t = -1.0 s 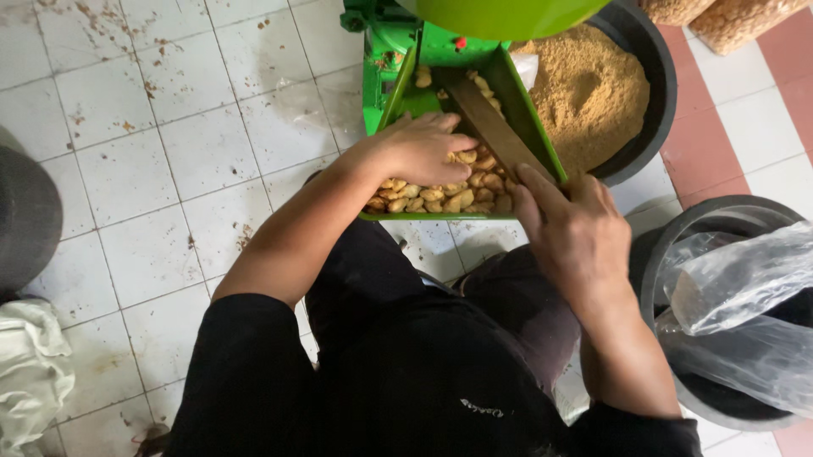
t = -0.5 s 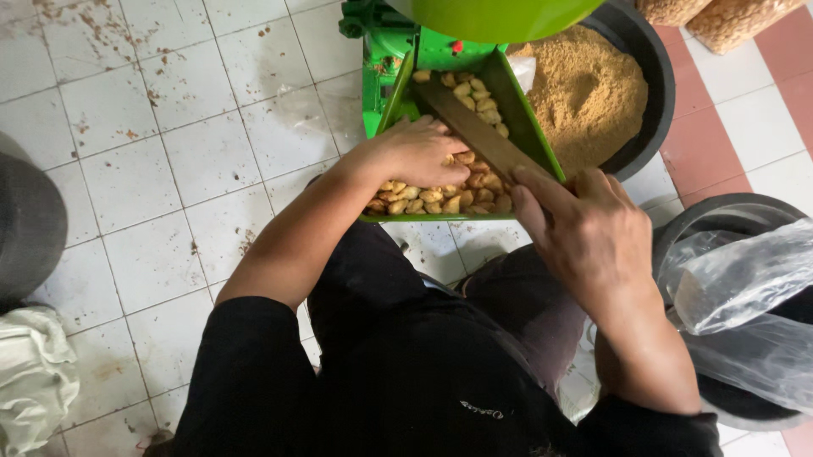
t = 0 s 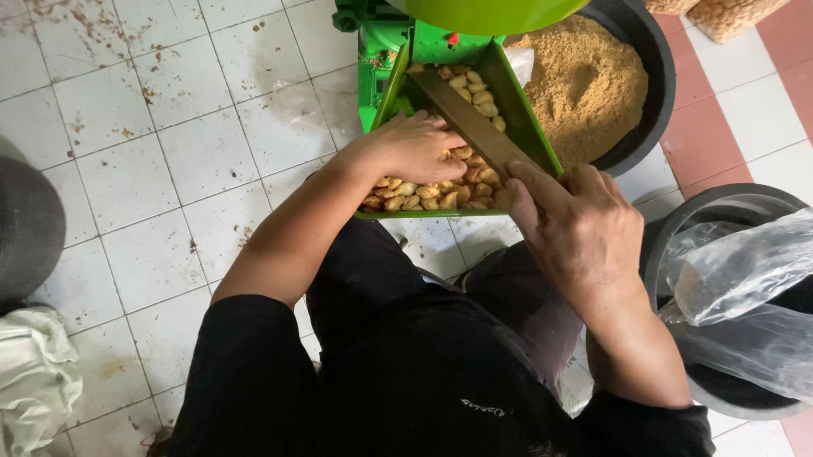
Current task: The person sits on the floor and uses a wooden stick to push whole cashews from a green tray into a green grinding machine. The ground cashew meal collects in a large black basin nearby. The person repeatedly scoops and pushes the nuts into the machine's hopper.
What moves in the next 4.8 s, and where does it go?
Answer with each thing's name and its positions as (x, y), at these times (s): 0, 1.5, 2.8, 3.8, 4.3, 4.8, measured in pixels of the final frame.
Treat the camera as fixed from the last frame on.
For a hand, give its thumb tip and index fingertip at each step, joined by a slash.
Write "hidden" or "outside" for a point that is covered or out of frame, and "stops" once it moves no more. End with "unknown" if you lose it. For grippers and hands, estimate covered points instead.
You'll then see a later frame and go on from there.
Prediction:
flat wooden stick: (473, 126) (475, 125) (479, 129) (534, 133) (508, 126) (487, 130)
right hand: (522, 190)/(525, 169) (514, 180)/(519, 165) (503, 179)/(510, 158) (571, 176)/(581, 156) (536, 188)/(543, 164) (512, 185)/(518, 161)

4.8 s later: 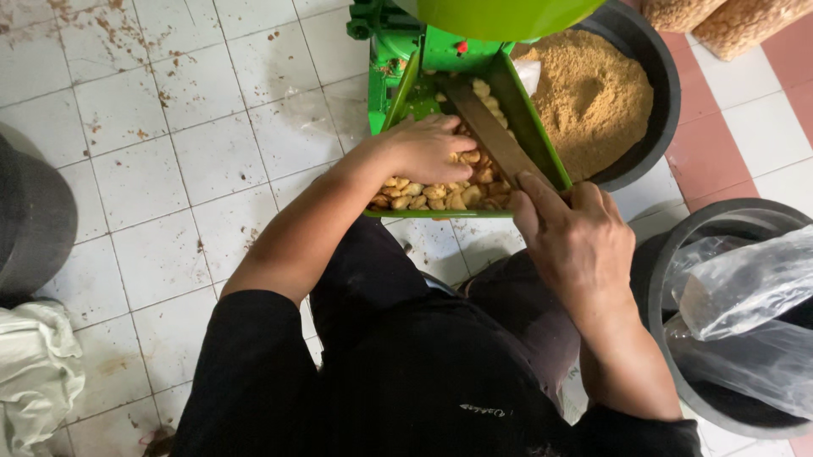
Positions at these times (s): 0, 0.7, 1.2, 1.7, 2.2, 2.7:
flat wooden stick: (492, 133) (532, 133) (531, 133) (516, 137) (493, 137) (494, 127)
right hand: (516, 188)/(522, 164) (562, 190)/(572, 169) (563, 186)/(573, 168) (544, 203)/(551, 179) (525, 199)/(530, 173) (514, 188)/(517, 162)

